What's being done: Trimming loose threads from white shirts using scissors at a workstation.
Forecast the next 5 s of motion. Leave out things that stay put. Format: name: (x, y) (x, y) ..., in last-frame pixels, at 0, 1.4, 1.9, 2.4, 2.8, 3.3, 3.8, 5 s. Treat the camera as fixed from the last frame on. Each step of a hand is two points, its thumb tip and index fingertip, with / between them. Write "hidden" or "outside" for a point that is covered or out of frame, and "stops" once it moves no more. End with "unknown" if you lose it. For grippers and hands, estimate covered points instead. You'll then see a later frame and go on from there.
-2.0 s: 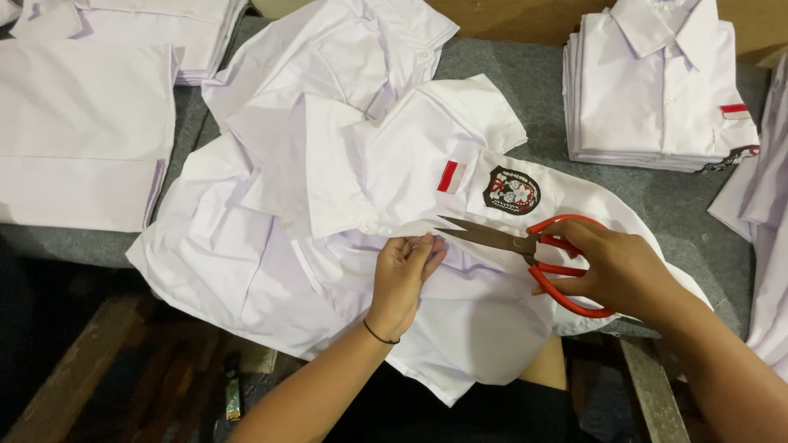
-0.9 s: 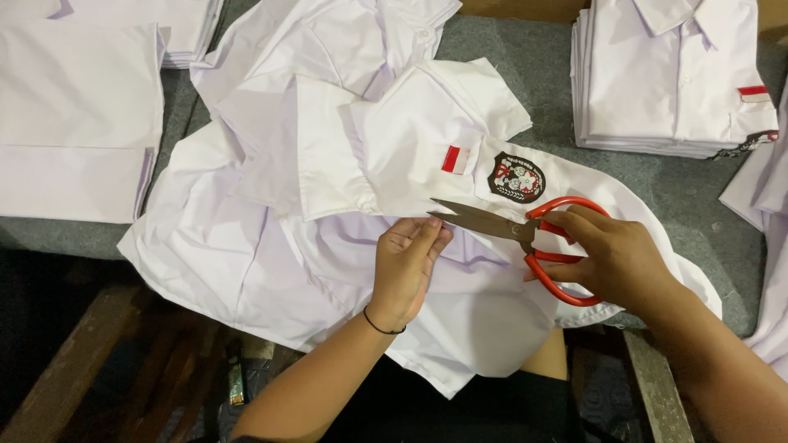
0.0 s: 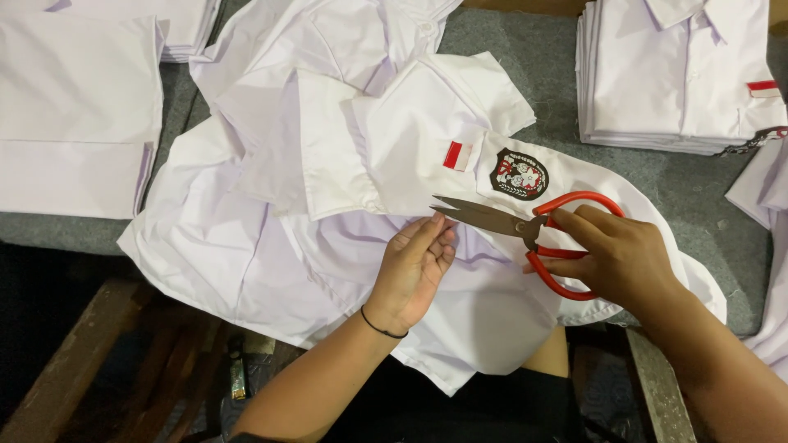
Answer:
red-handled scissors: (527, 230) (532, 224) (530, 221) (527, 225) (540, 226) (557, 239) (569, 247) (571, 337)
left hand: (440, 218)/(441, 222) (438, 222)/(433, 218) (436, 224)/(430, 215) (434, 223)/(426, 201) (473, 260)/(458, 237) (507, 256)/(501, 262) (497, 255)/(498, 254) (478, 241)/(472, 232)
right hand: (535, 250)/(553, 220) (523, 273)/(540, 222) (527, 258)/(532, 232) (523, 261)/(530, 233) (535, 259)/(535, 231) (551, 276)/(547, 240) (569, 290)/(559, 247) (614, 367)/(541, 351)

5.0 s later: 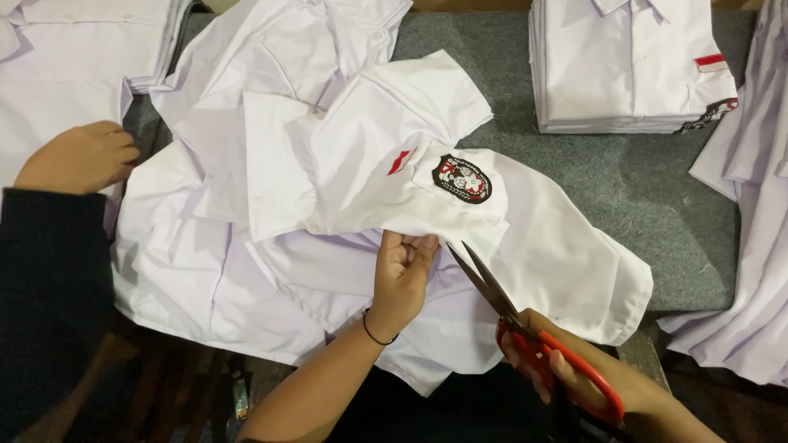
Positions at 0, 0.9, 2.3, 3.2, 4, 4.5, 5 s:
red-handled scissors: (517, 326) (492, 326) (480, 321) (479, 324) (485, 337) (542, 312) (550, 271)
white shirt with badge and flag patch: (412, 185) (411, 186) (404, 186) (400, 186) (400, 181) (391, 177) (390, 180)
left hand: (430, 239)/(426, 231) (436, 237)/(427, 240) (437, 232)/(443, 233) (434, 230)/(419, 258) (414, 224)/(412, 200) (393, 213)/(391, 212) (410, 232)/(401, 251)
right hand: (552, 352)/(495, 342) (523, 354)/(469, 334) (492, 358)/(465, 324) (487, 362)/(470, 317) (507, 374)/(469, 337) (564, 352)/(535, 333) (577, 309)/(552, 282)

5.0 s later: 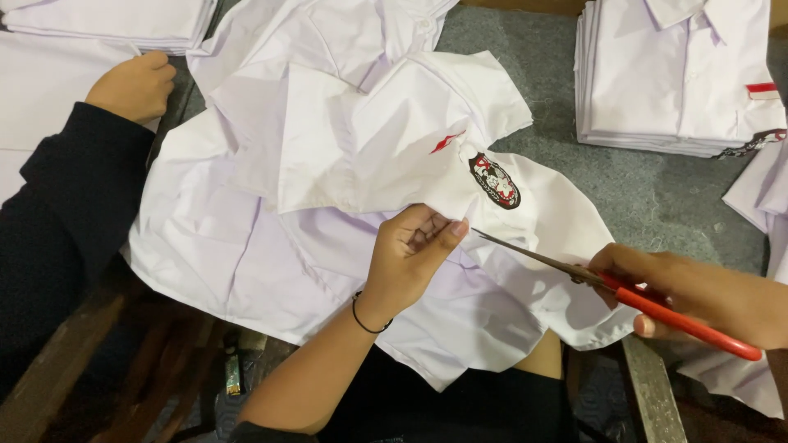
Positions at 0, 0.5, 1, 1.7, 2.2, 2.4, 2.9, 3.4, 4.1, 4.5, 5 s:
red-handled scissors: (593, 279) (595, 278) (595, 274) (590, 265) (588, 263) (587, 263) (587, 262) (586, 261) (588, 259) (588, 258) (579, 255)
left hand: (463, 225)/(450, 243) (461, 224)/(448, 248) (463, 228)/(447, 250) (465, 233)/(446, 250) (467, 233)/(450, 246) (466, 233)/(444, 250) (465, 238)/(452, 245) (469, 240)/(458, 246) (473, 235)/(450, 249) stops
right hand: (623, 321)/(590, 291) (629, 318)/(601, 299) (628, 313)/(597, 296) (644, 302)/(577, 278) (647, 299)/(571, 269) (644, 298)/(572, 268) (639, 293)/(576, 276) (640, 289)/(583, 282) (635, 293)/(574, 270) (633, 289)/(577, 265) (637, 284)/(568, 265)

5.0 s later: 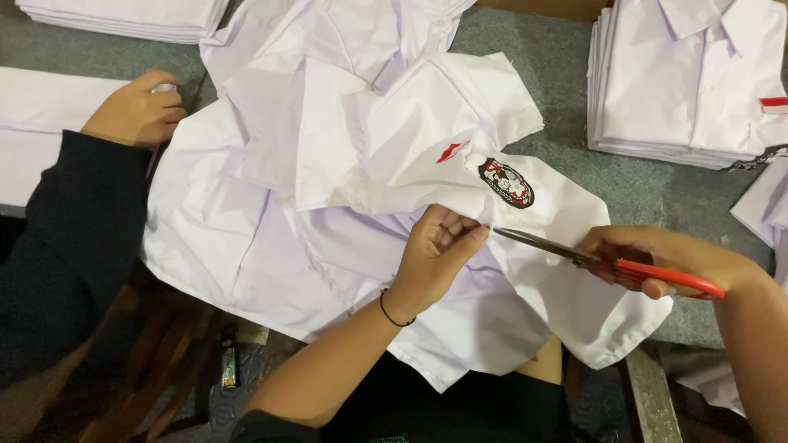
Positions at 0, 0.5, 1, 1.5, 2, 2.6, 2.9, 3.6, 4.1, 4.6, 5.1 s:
red-handled scissors: (591, 260) (585, 249) (608, 234) (605, 235) (615, 238) (600, 234) (592, 233) (592, 237) (593, 238) (602, 235) (632, 223)
left hand: (485, 234)/(460, 236) (483, 234)/(477, 212) (486, 247)/(500, 208) (486, 250)/(503, 212) (487, 247)/(499, 204) (492, 251)/(504, 202) (489, 251)/(500, 201) (481, 252)/(501, 203) (482, 251)/(503, 204) (485, 249)/(503, 201) (491, 239)/(501, 206)
right hand: (651, 290)/(578, 269) (609, 315)/(592, 236) (618, 266)/(644, 212) (622, 268)/(643, 221) (619, 262)/(660, 219) (592, 247)/(645, 218) (590, 242)/(632, 215) (601, 244)/(632, 218) (600, 251)/(632, 222) (595, 262)/(637, 216) (618, 266)/(658, 215)

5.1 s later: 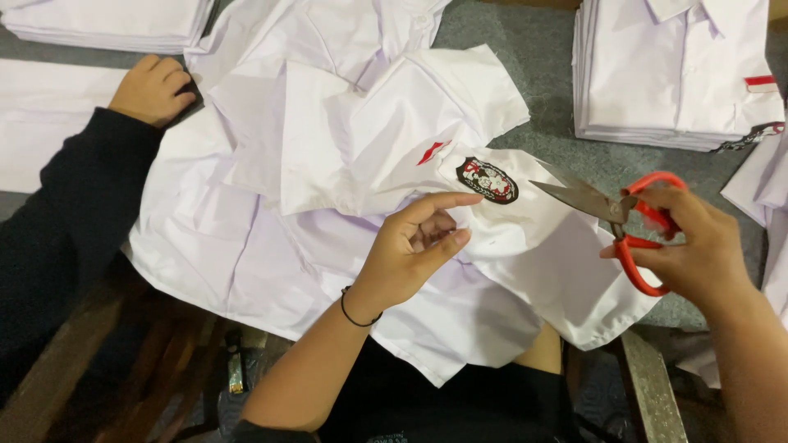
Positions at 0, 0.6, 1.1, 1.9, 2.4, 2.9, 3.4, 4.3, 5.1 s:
red-handled scissors: (616, 212) (545, 219) (534, 219) (547, 210) (540, 215) (543, 217) (533, 226) (564, 219) (537, 336)
left hand: (468, 234)/(477, 201) (478, 246)/(486, 198) (465, 243)/(479, 198) (490, 209)/(489, 210) (495, 224)/(499, 218) (490, 223)/(493, 221) (480, 235)/(486, 229) (480, 246)/(484, 237) (484, 243)/(479, 254)
right hand: (604, 255)/(640, 202) (496, 248)/(533, 208) (487, 248)/(524, 207) (506, 238)/(530, 209) (497, 242)/(526, 206) (503, 234)/(532, 204) (498, 244)/(525, 214) (538, 243)/(546, 208) (560, 356)/(516, 358)

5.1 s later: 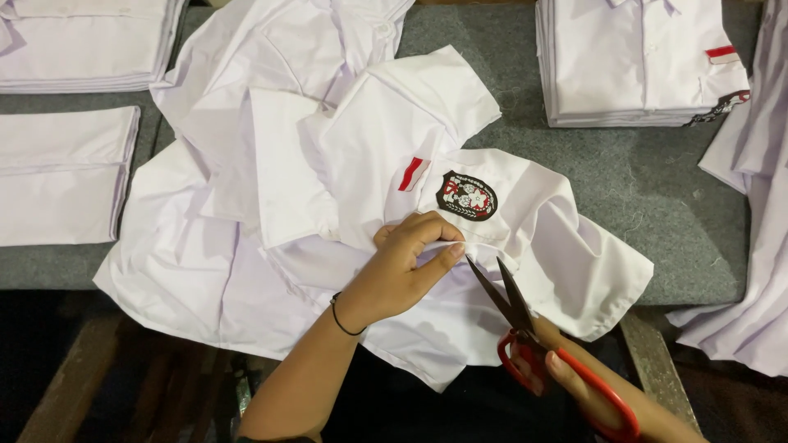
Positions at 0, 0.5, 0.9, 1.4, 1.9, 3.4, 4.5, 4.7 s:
red-handled scissors: (527, 336) (522, 329) (519, 322) (516, 323) (515, 323) (532, 299) stops
left hand: (462, 249)/(460, 260) (460, 246)/(459, 256) (457, 241)/(457, 251) (454, 239)/(454, 254) (457, 243)/(459, 255) (451, 246)/(446, 235) (447, 245)/(432, 227) (448, 244)/(432, 226)
right hand: (550, 355)/(510, 360) (537, 350)/(496, 336) (530, 349)/(499, 327) (524, 351)/(498, 322) (518, 342)/(514, 343) (513, 328)/(557, 297) (509, 311)/(554, 298) (511, 310)/(557, 304)

